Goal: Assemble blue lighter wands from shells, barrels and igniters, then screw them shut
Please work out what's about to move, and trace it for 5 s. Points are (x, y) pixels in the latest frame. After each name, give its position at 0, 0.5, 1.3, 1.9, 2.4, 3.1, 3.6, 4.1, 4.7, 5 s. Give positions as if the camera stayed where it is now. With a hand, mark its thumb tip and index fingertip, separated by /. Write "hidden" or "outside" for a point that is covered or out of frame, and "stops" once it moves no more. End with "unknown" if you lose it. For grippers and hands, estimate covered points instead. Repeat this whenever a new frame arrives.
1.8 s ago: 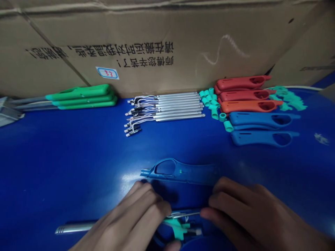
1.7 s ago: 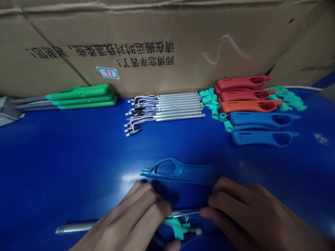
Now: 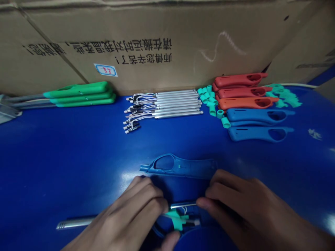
small screwdriver with red translucent handle: (197, 203) (196, 204) (206, 209) (203, 232) (202, 227) (201, 232) (200, 229) (201, 230) (215, 206) (215, 211)
blue lighter shell with metal barrel and green trigger: (175, 220) (176, 221) (173, 214) (176, 218) (180, 225) stops
left hand: (171, 222)/(174, 212) (171, 223)/(176, 211) (166, 220)/(167, 212) (171, 229)/(170, 215) (166, 225)/(175, 223) (162, 221)/(168, 223) (162, 222)/(169, 227) (160, 222)/(171, 224) (170, 235)/(172, 224) (172, 228)/(173, 222)
right hand: (204, 199)/(209, 210) (203, 202)/(210, 213) (211, 211)/(214, 207) (207, 221)/(198, 223) (206, 215)/(198, 216) (208, 218)/(199, 219) (207, 216)/(199, 219) (210, 219)/(200, 222) (217, 208)/(225, 216) (219, 213)/(224, 221)

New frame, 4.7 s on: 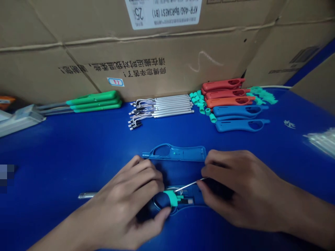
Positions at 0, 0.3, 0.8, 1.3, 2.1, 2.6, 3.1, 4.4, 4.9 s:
small screwdriver with red translucent handle: (202, 180) (201, 183) (200, 183) (199, 186) (199, 186) (198, 185) (202, 189) (198, 188) (197, 189)
left hand: (165, 204)/(167, 195) (166, 198)/(168, 194) (165, 195)/(169, 196) (166, 197)/(170, 196) (165, 199)/(172, 198) (164, 198)/(173, 196) (164, 200)/(171, 201) (164, 199)/(172, 202) (164, 200)/(175, 197)
right hand: (202, 179)/(210, 188) (203, 182)/(210, 192) (202, 183)/(208, 193) (200, 186)/(205, 196) (200, 186)/(206, 196) (201, 188)/(208, 199) (203, 188)/(212, 199) (201, 188)/(209, 201) (201, 189)/(208, 202)

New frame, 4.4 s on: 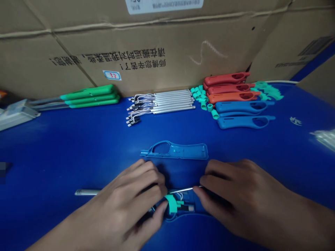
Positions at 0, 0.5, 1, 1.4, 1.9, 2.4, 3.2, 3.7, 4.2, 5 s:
small screwdriver with red translucent handle: (198, 187) (197, 188) (205, 180) (205, 161) (198, 166) (202, 166) stops
blue lighter shell with metal barrel and green trigger: (172, 204) (172, 203) (172, 198) (168, 198) (164, 191) stops
clear gas tube with valve: hidden hidden hidden hidden hidden (334, 145) (318, 148) (318, 152) stops
left hand: (163, 199)/(171, 201) (163, 200)/(175, 197) (171, 215)/(172, 191) (168, 210)/(166, 191) (163, 205)/(162, 186) (164, 202)/(166, 187) stops
right hand: (201, 188)/(210, 200) (201, 189)/(209, 201) (208, 180)/(216, 189) (205, 161)/(208, 168) (202, 164)/(201, 159) outside outside/(334, 163) outside unknown

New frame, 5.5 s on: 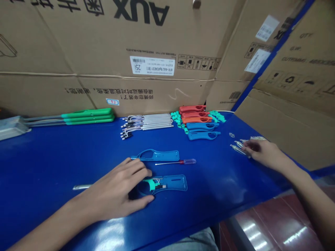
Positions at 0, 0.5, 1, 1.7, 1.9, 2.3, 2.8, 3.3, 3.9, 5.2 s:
clear gas tube with valve: (243, 146) (230, 145) (209, 144) (174, 175) (173, 175) (173, 175) (171, 171) (172, 166) (169, 166) (169, 172)
left hand: (149, 195)/(152, 179) (149, 194)/(152, 179) (148, 194)/(149, 183) (151, 186)/(158, 181) (153, 186)/(160, 179) (153, 185)/(159, 179) (153, 186)/(159, 180) (153, 186)/(161, 181) (147, 179)/(161, 173) (151, 177)/(156, 176)

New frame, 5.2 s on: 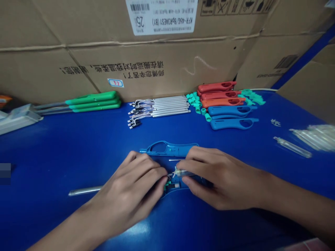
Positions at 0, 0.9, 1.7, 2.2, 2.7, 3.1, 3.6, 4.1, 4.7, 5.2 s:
clear gas tube with valve: (188, 174) (187, 175) (185, 177) (185, 177) (184, 179) stops
right hand: (187, 179)/(180, 177) (187, 181)/(179, 177) (187, 182)/(179, 178) (186, 184)/(177, 178) (185, 184)/(178, 180) (184, 185)/(179, 181) (184, 187)/(178, 182) stops

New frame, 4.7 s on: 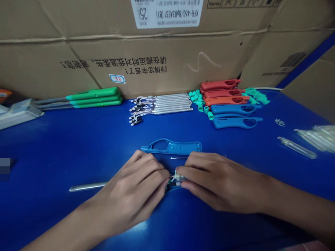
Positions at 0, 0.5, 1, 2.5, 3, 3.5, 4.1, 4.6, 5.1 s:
blue lighter shell with metal barrel and green trigger: (170, 183) (169, 184) (169, 184) (170, 186) (170, 186) (170, 187) (169, 188) stops
left hand: (164, 181)/(172, 181) (163, 181)/(173, 180) (163, 182)/(172, 182) (163, 182)/(172, 184) (165, 184)/(173, 186) (164, 185)/(173, 185) stops
right hand: (185, 186)/(180, 181) (186, 187)/(179, 181) (186, 187)/(182, 182) (184, 187)/(179, 183) (184, 187)/(180, 184) (184, 189)/(183, 187) (185, 190)/(184, 187) (185, 191)/(184, 190) (186, 190)/(185, 188)

